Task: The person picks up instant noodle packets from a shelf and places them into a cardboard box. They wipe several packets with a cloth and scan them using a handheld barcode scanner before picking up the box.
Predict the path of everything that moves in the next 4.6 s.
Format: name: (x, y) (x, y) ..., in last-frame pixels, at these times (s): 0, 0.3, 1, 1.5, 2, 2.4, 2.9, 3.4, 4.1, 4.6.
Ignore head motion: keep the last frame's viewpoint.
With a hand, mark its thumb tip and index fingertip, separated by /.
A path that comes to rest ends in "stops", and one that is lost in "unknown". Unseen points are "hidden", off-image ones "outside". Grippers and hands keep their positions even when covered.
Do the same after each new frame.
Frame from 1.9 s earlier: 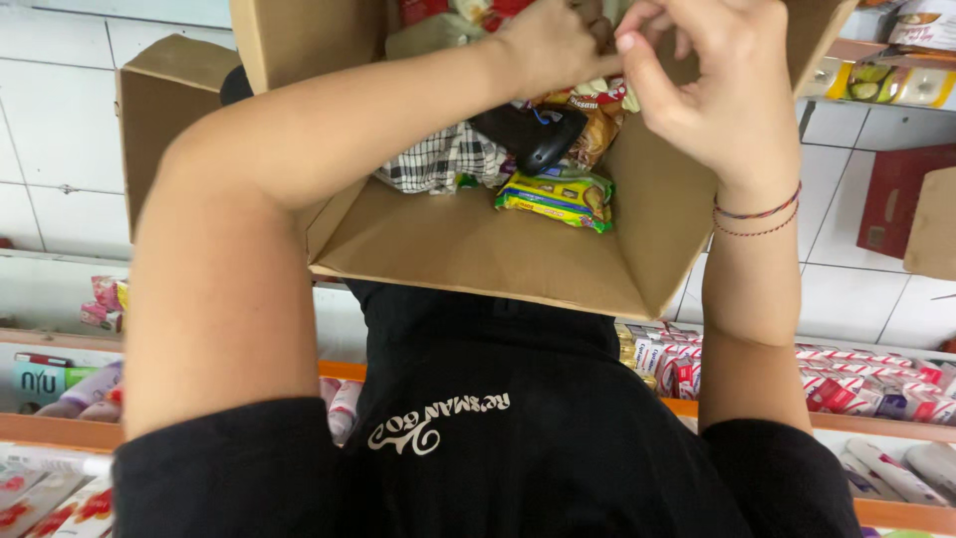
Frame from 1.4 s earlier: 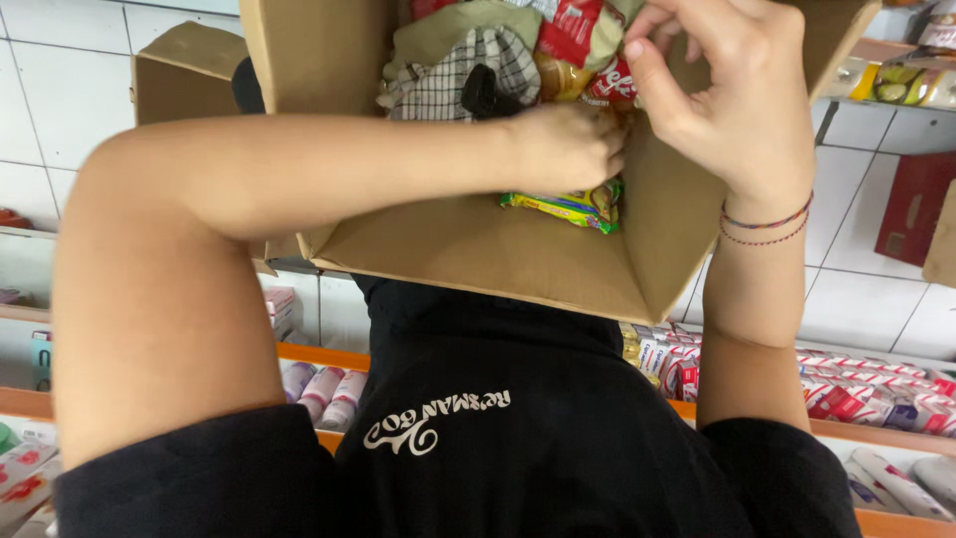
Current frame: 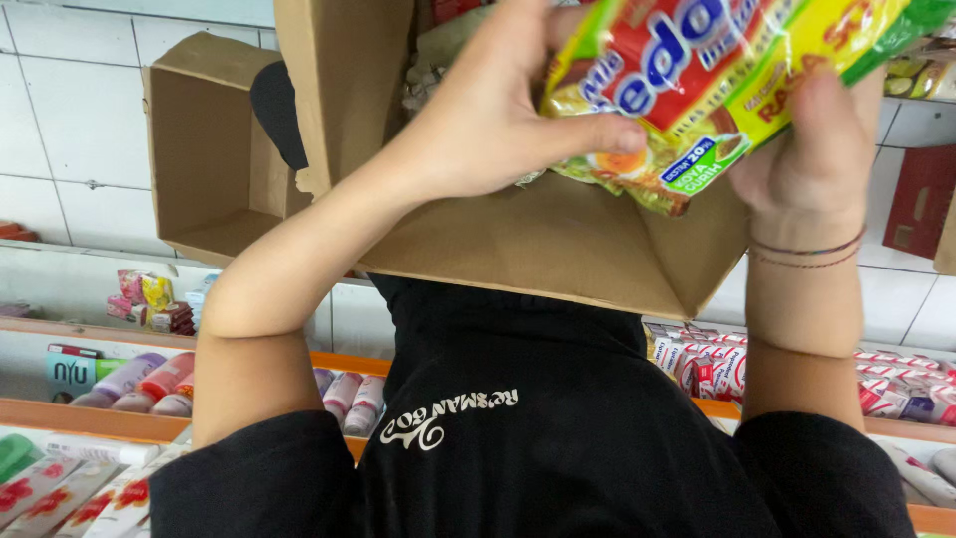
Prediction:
green Mie Sedaap noodle packet: (717, 82) (758, 62) (753, 66) (758, 70) (770, 45) outside (823, 113) hidden hidden outside
pale green cloth: (462, 79) (462, 79) (462, 79) (525, 83) (588, 9) hidden hidden (618, 191) (594, 111) (552, 203)
black and white checked cloth: (473, 165) (496, 130) (510, 176) (469, 137) stops
left hand: (633, 123)/outside (495, 112)/(494, 36) (511, 124)/(510, 108) (498, 61)/(494, 49) outside (711, 147)/(815, 89) (690, 107)/outside (595, 224)/(660, 202) (606, 180)/(582, 100) (582, 221)/(565, 132)
right hand: (807, 64)/(806, 5) (843, 45)/(860, 1) (824, 57)/(838, 3) (818, 54)/(832, 1) (802, 55)/outside (739, 150)/(768, 23) (786, 78)/(674, 7) outside (854, 77)/outside (819, 47)/outside

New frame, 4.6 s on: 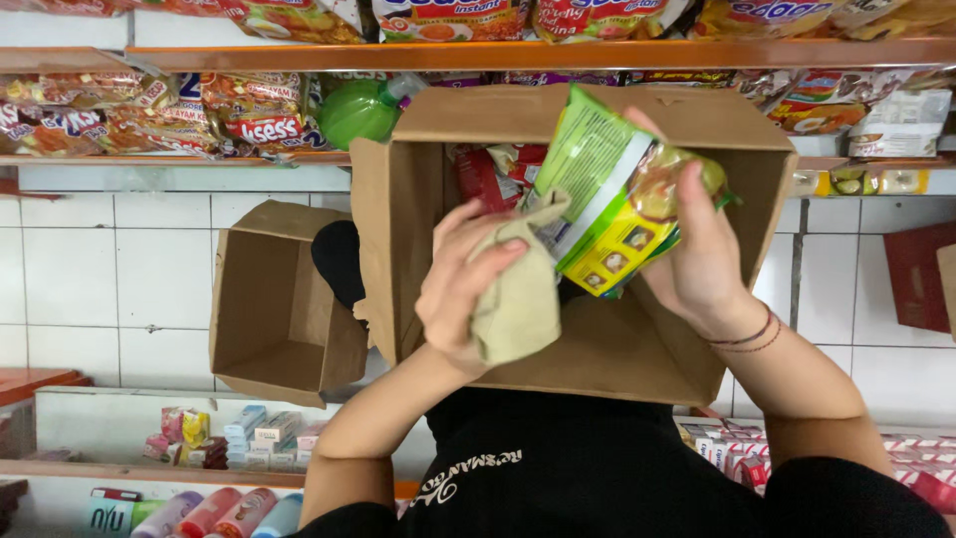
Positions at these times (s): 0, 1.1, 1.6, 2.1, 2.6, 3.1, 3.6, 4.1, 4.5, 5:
green Mie Sedaap noodle packet: (615, 194) (734, 126) (760, 179) (749, 191) (746, 181) (654, 123) (609, 263) (604, 268) (758, 139) (638, 197)
pale green cloth: (515, 291) (620, 195) (537, 192) (537, 205) stops
black and white checked cloth: (464, 248) (464, 248) (464, 248) (523, 250) (572, 246) (614, 262) (546, 273) (545, 294) (501, 254) (536, 285)
left hand: (552, 299)/(529, 239) (649, 243)/(713, 212) (521, 225)/(519, 212) (496, 302)/(550, 276) (508, 234)/(575, 208) (672, 300)/(715, 283) (610, 230)/(628, 193) (600, 257)/(610, 221) (523, 253)/(507, 190) (589, 322)/(581, 227)
right hand: (690, 166)/(626, 117) (810, 146)/(696, 107) (901, 192)/(815, 131) (875, 220)/(815, 156) (876, 200)/(803, 137) (756, 169)/(630, 142) (697, 182)/(595, 158) (697, 173)/(592, 144) outside/(866, 38) (694, 234)/(672, 138)

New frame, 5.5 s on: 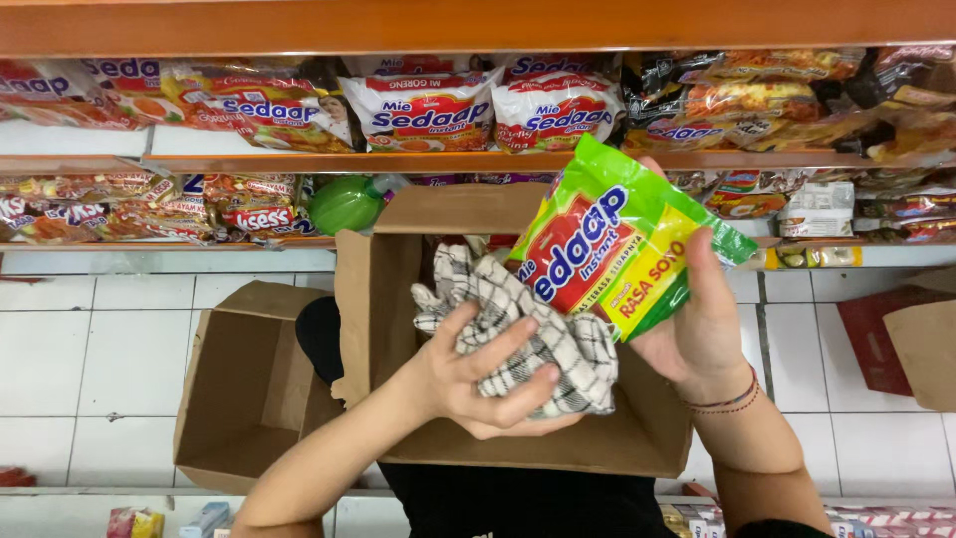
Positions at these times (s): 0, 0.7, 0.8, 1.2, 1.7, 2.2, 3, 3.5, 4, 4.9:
green Mie Sedaap noodle packet: (620, 247) (615, 242) (598, 250) (649, 234) (693, 258) (551, 307) (663, 270) (698, 268) (726, 264) (702, 255)
black and white checked cloth: (523, 332) (558, 339) (551, 328) (551, 334) (426, 270) (452, 283) stops
black handheld barcode scanner: (527, 352) (527, 352) (527, 352) (527, 352) (527, 352) (527, 352) (527, 352) (534, 323) (573, 323) (595, 395)
left hand: (552, 393)/(580, 401) (583, 374)/(608, 376) (574, 347)/(602, 349) (573, 367)/(591, 365) (492, 308)/(522, 263) (473, 221)/(586, 257) (565, 209)/(557, 242) (520, 358)/(548, 314) (558, 384)/(565, 311) (585, 426)/(572, 375)
right hand: (703, 237)/(631, 180) (716, 240)/(634, 192) (684, 245)/(597, 211) (756, 237)/(684, 180) (743, 281)/(720, 238) (635, 390)/(723, 258) (712, 294)/(734, 243) (732, 299)/(764, 248) (762, 293)/(758, 254) (741, 288)/(752, 253)

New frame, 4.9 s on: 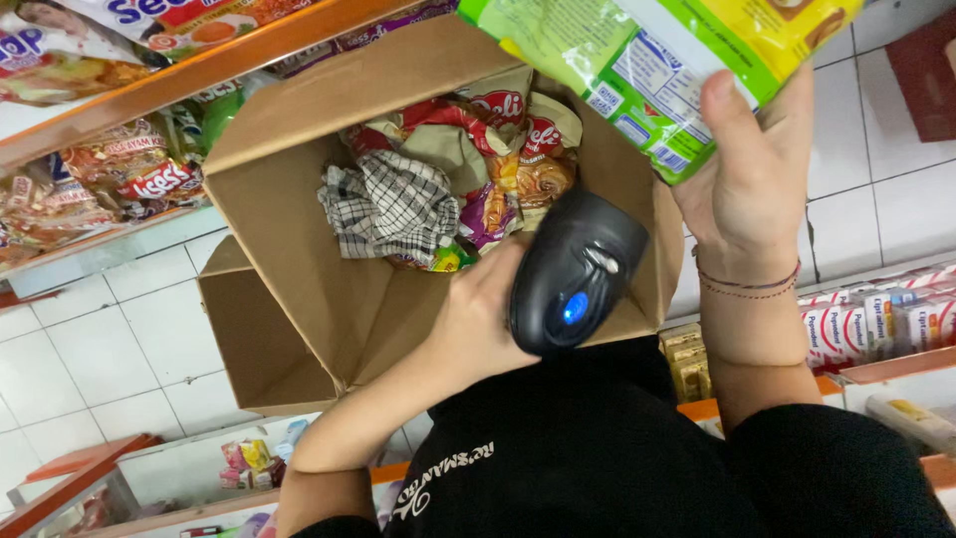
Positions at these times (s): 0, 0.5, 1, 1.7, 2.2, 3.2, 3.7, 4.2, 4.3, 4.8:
green Mie Sedaap noodle packet: (665, 52) (708, 31) (746, 39) outside hidden hidden hidden hidden hidden hidden
black handheld barcode scanner: (571, 276) (546, 173) (520, 195) (485, 226) stops
left hand: (562, 317)/(535, 266) (517, 188)/(525, 153) (675, 340)/(622, 95) unknown
right hand: (725, 89)/(745, 19) (751, 107)/(803, 28) (780, 309)/(775, 102) outside unknown

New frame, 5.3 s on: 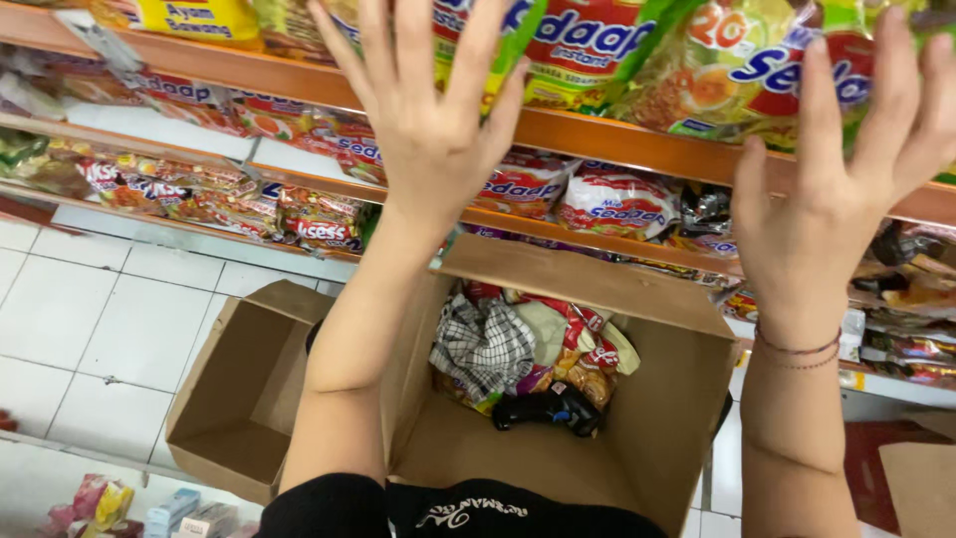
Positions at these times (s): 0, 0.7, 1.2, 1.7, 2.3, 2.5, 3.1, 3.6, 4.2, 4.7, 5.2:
green Mie Sedaap noodle packet: (441, 30) (513, 133) (399, 18) outside outside outside outside outside hidden hidden hidden
left hand: (503, 70)/(492, 1) (493, 349)/(492, 228) (373, 111)/(417, 95) outside outside outside (474, 20)/outside (486, 11)/outside (489, 117)/(430, 8) (526, 341)/(528, 300) (489, 400)/(539, 365)
right hand: (781, 173)/(810, 82) (520, 265)/(540, 146) (519, 188)/outside (598, 67)/(587, 36) (632, 74)/outside (625, 94)/outside (600, 98)/outside (552, 107)/outside (546, 230)/(574, 144) (625, 374)/(635, 348) (614, 378)/(607, 363)

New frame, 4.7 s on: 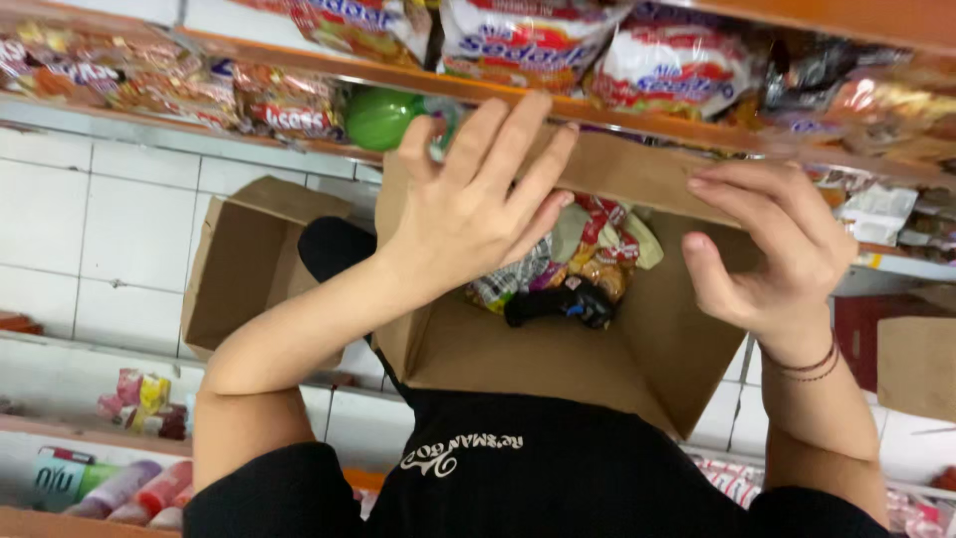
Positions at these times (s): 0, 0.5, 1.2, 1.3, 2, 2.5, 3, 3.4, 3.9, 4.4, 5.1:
black and white checked cloth: (511, 275) (480, 219) (609, 314) (603, 303) stops
green Mie Sedaap noodle packet: (487, 302) (487, 302) (487, 302) (487, 302) (498, 290) (509, 286) (588, 268) (673, 273) (781, 254) outside outside
left hand: (554, 188)/(558, 126) (502, 276)/(555, 236) (510, 245)/(530, 208) (503, 248)/(522, 203) (501, 257)/(522, 206) (521, 254)/(532, 203) (524, 266)/(492, 166) (649, 256)/(653, 208) (933, 196)/outside outside unknown
right hand: (686, 219)/(706, 181) (651, 237)/(644, 219) (562, 289)/(565, 268) (547, 298)/(564, 285) (509, 294)/(530, 287) (516, 272)/(512, 260) (679, 260)/(662, 270) (892, 270)/(849, 276) (852, 312)/(853, 269) outside outside

